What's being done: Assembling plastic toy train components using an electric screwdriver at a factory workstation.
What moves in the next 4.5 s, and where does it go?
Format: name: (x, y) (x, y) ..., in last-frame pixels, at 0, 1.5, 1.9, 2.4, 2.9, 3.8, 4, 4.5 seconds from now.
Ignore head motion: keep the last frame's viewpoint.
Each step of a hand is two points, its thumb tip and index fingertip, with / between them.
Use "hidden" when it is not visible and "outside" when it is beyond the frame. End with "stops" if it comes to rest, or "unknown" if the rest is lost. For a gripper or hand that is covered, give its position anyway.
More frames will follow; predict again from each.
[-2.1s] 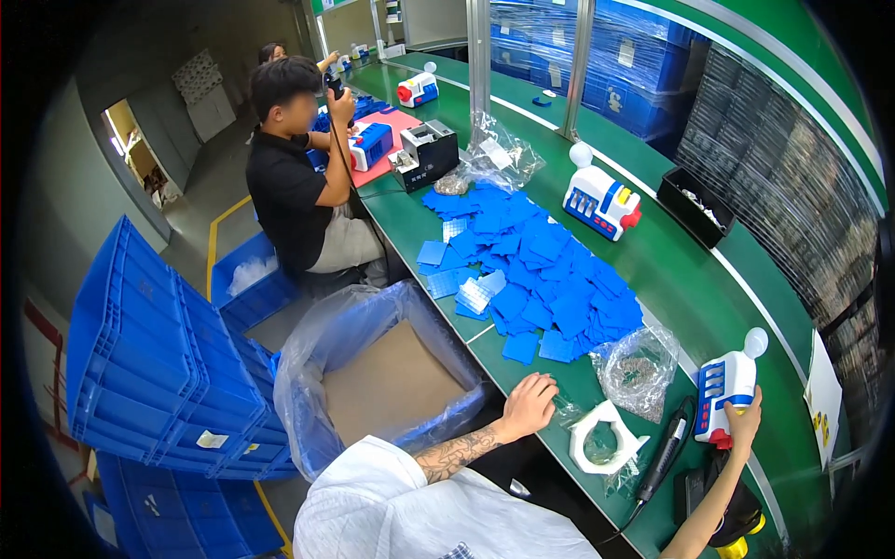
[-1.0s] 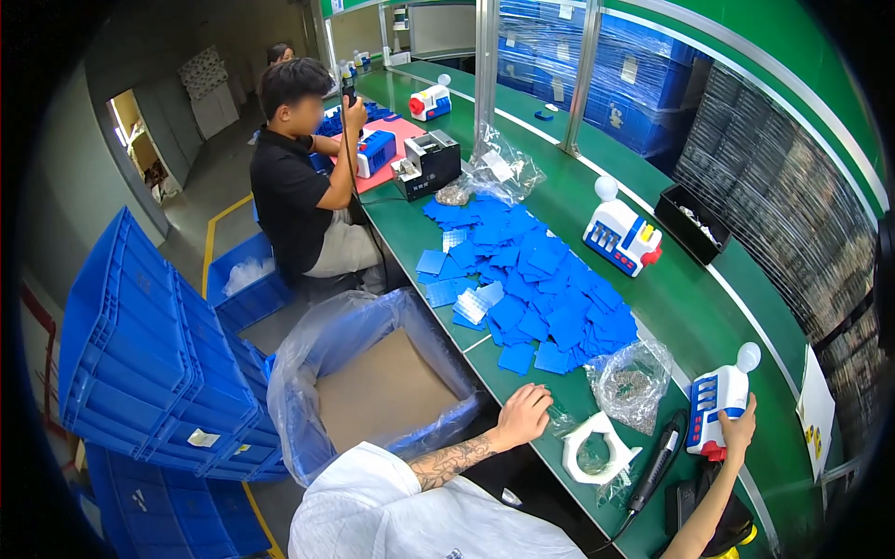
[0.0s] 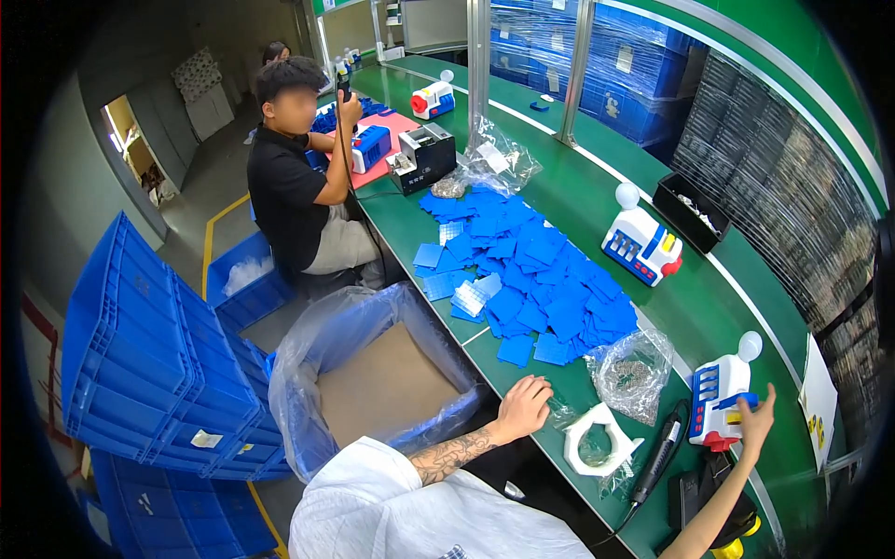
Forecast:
white and blue toy train: (719, 400) (716, 396) (718, 397) (717, 397) (746, 407) (742, 481) (750, 481) (738, 483)
right hand: (747, 401)/(770, 383) (718, 402)/(750, 383) (755, 393)/(782, 379) (710, 409)/(748, 385) (734, 424)/(775, 405) (738, 491)/(762, 491) (740, 493)/(774, 488) (732, 491)/(764, 486)

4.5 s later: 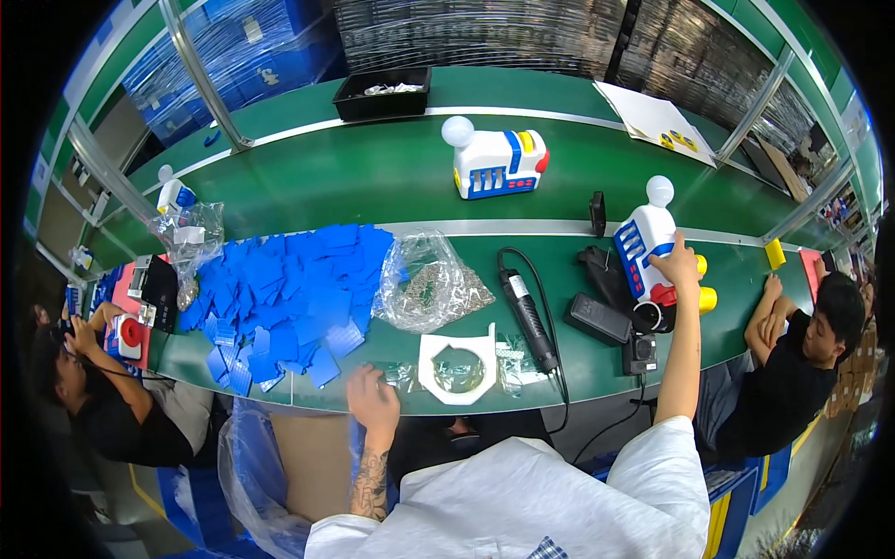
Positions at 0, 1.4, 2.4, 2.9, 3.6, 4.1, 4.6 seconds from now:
white and blue toy train: (498, 164) (544, 157) (436, 387) (458, 381) (465, 375) stops
left hand: (378, 383)/(378, 374) (382, 385)/(380, 376) (383, 351)/(415, 332) (450, 357)/(420, 322) (356, 314)/(341, 297) (361, 298)/(342, 293) (370, 300)/(357, 299)
right hand: (650, 260)/(678, 228) (553, 176)/(541, 139) (524, 384)/(544, 335) (504, 341)/(491, 322) (499, 358)/(500, 325) (491, 357)/(486, 330) (487, 360)/(486, 333)

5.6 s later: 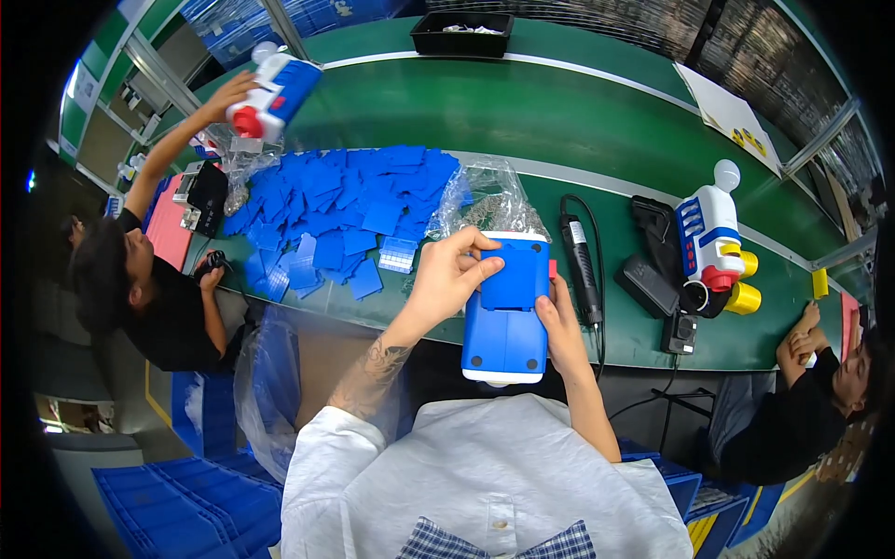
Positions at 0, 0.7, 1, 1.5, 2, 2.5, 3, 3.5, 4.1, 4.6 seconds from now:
black electric screwdriver: (580, 268) (580, 268) (580, 268) (575, 245) (669, 252) (678, 292) (666, 295) (618, 206) (598, 184) (597, 188)
left hand: (499, 263)/(494, 250) (497, 281)/(486, 245) (492, 251)/(485, 234) (486, 225)/(489, 221) (489, 203)/(487, 199) (511, 243)/(510, 233) (516, 252)/(518, 242) (525, 281)/(530, 253) (524, 281)/(523, 236) unknown

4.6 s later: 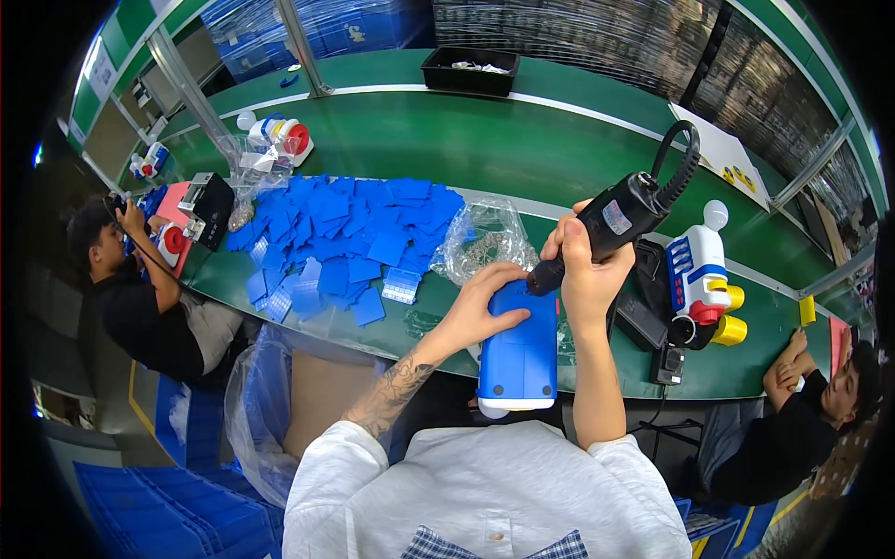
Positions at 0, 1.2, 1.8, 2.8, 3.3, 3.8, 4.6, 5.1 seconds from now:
white and blue toy train: hidden (463, 324) (541, 262) (609, 164) stops
white and blue toy train: (280, 138) (280, 138) (280, 138) (280, 138) (310, 134) (310, 142) (397, 344) (489, 369)
black electric screwdriver: (598, 233) (568, 287) hidden (561, 271) stops
right hand: (566, 219)/(573, 208) (561, 284)/(575, 264) (619, 260)/(588, 253) (505, 145)/(520, 113) (354, 140)/(356, 108) (368, 153)/(372, 111) (519, 292)/(533, 273) (564, 309)/(548, 289)

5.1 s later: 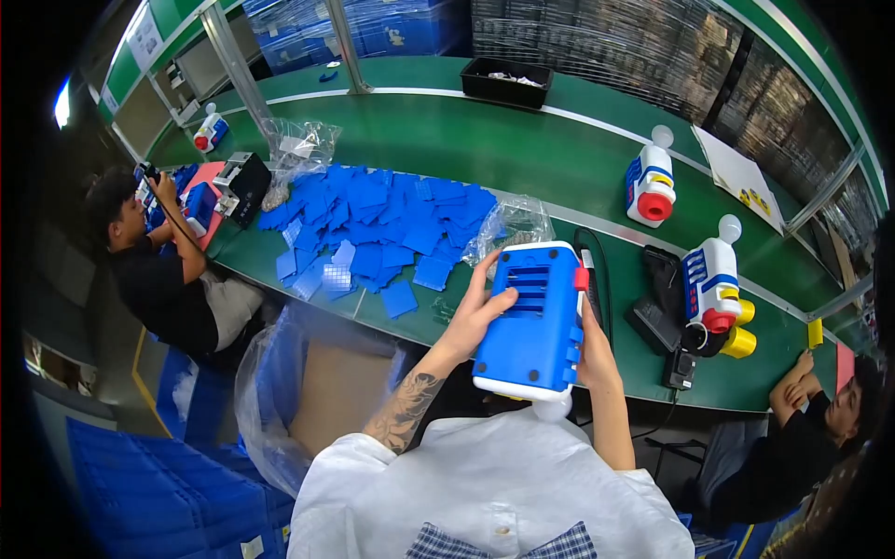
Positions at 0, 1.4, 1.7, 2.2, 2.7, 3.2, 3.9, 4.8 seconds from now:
blue plastic battery cover: (432, 273) (432, 273) (432, 273) (448, 278) (482, 242) (545, 303) (547, 304) (541, 309)
left hand: (506, 287)/(499, 253) (413, 313)/(397, 271) (414, 301)/(403, 271) (454, 297)/(438, 279) (472, 258)/(462, 234) (532, 305)/(535, 283) (548, 288)/(557, 276) (541, 299)/(539, 249)
right hand: (586, 304)/(571, 286) (558, 306)/(574, 269) stops

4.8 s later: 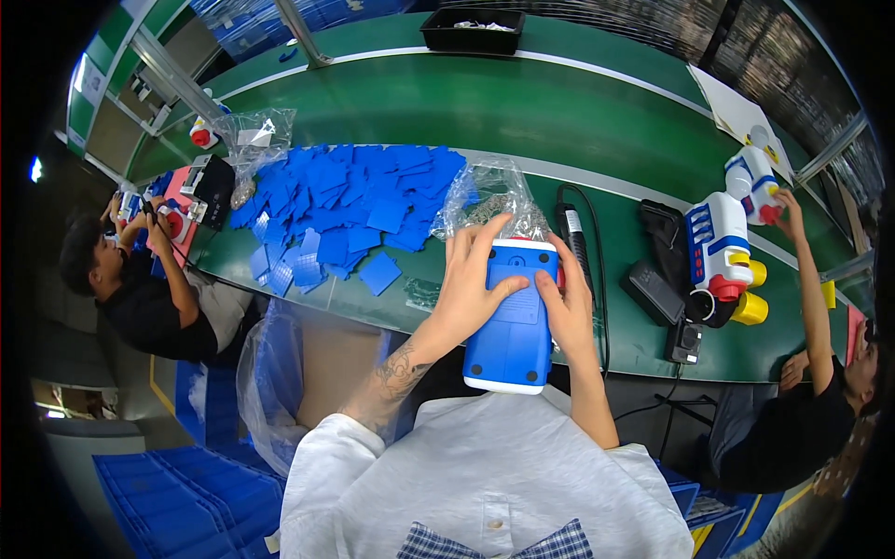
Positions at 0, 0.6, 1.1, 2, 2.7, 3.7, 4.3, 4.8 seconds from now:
black electric screwdriver: (573, 240) (573, 240) (625, 260) (725, 376) (675, 412) (544, 222) (518, 183) (525, 181)
left hand: (518, 276)/(510, 220) (485, 220)/(490, 208) (493, 229)/(497, 224) (500, 236)/(494, 215) (520, 273)/(525, 255) (522, 281)/(525, 244) (524, 286)/(521, 240) (527, 288)/(523, 241)
right hand: (544, 271)/(551, 240) (574, 239)/(591, 220) (620, 248)/(623, 250) (791, 370)/(790, 263) (738, 382)/(726, 266) (559, 173)/(571, 145) (535, 164)/(552, 148) (528, 183)/(551, 161)

